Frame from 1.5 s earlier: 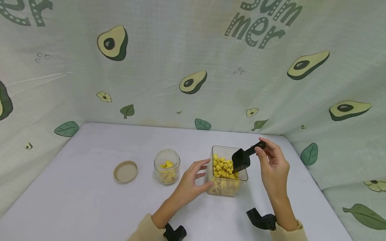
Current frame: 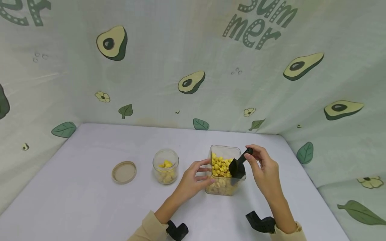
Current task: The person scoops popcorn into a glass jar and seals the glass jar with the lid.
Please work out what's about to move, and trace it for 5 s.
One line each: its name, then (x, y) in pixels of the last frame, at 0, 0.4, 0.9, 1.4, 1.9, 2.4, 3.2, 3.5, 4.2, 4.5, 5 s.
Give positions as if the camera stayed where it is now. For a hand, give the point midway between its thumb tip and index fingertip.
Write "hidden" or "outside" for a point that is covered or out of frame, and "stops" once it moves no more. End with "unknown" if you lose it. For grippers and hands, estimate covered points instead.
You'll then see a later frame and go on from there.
right hand: (249, 153) (253, 157) (252, 159) (253, 159) (251, 161) (253, 161) (253, 162) (254, 162) (254, 164) (256, 164) (258, 164)

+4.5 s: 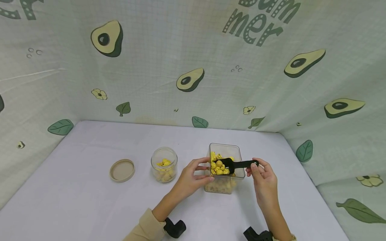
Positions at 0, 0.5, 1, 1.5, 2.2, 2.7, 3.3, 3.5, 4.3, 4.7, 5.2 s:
black plastic scoop: (232, 165) (233, 163) (238, 161) (239, 156) (230, 149) (216, 145) (198, 146) (195, 146) (188, 147) (185, 148) (179, 150)
right hand: (255, 163) (257, 163) (262, 164) (265, 158) (256, 151) (242, 146) (223, 144) (220, 144) (211, 143) (206, 144) (198, 144)

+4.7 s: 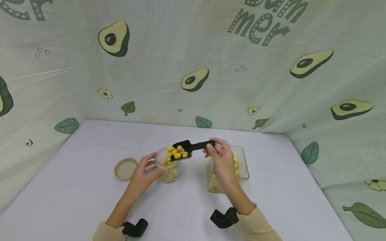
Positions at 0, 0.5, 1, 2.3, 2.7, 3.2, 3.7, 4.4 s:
black plastic scoop: (189, 147) (183, 150) (189, 149) (241, 150) (245, 153) (239, 156) (236, 157) (237, 158)
right hand: (210, 143) (202, 144) (209, 143) (265, 144) (259, 144) (244, 149) (247, 148) (253, 150)

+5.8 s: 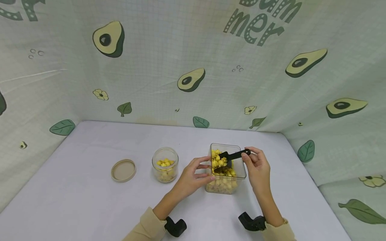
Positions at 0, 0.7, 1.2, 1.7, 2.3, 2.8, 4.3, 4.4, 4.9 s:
black plastic scoop: (228, 158) (228, 158) (231, 161) (230, 162) (230, 160) (230, 160) (236, 159) (235, 161) (235, 162)
right hand: (248, 152) (247, 153) (248, 155) (248, 158) (250, 154) (248, 155) (258, 156) stops

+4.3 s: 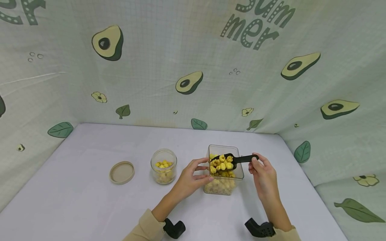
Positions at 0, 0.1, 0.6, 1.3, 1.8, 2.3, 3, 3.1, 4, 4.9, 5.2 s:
black plastic scoop: (234, 160) (233, 162) (233, 164) (238, 160) (234, 159) (236, 158) (235, 151) (234, 150) (219, 143) (200, 142) (195, 143)
left hand: (212, 170) (212, 170) (212, 170) (212, 170) (212, 169) (212, 170) (212, 170) (211, 170) (190, 165) (155, 161) (155, 165)
right hand: (255, 157) (254, 158) (254, 160) (261, 159) (257, 158) (258, 158) (258, 151) (257, 150) (241, 141) (223, 139) (217, 140)

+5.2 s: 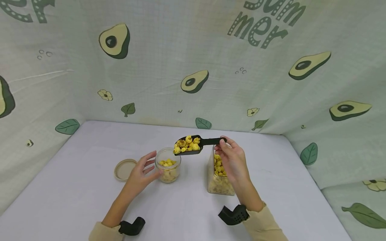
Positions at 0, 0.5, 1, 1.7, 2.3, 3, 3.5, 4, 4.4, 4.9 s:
black plastic scoop: (200, 143) (195, 145) (192, 147) (182, 150) (183, 149) (216, 142) (238, 145) (241, 156) (240, 160) (237, 165)
left hand: (159, 164) (161, 164) (161, 164) (161, 164) (161, 165) (160, 161) (179, 160) (205, 167) (210, 170) (215, 171)
right hand: (222, 140) (217, 141) (213, 142) (203, 142) (203, 141) (244, 135) (265, 137) (255, 142) (246, 146) (236, 154)

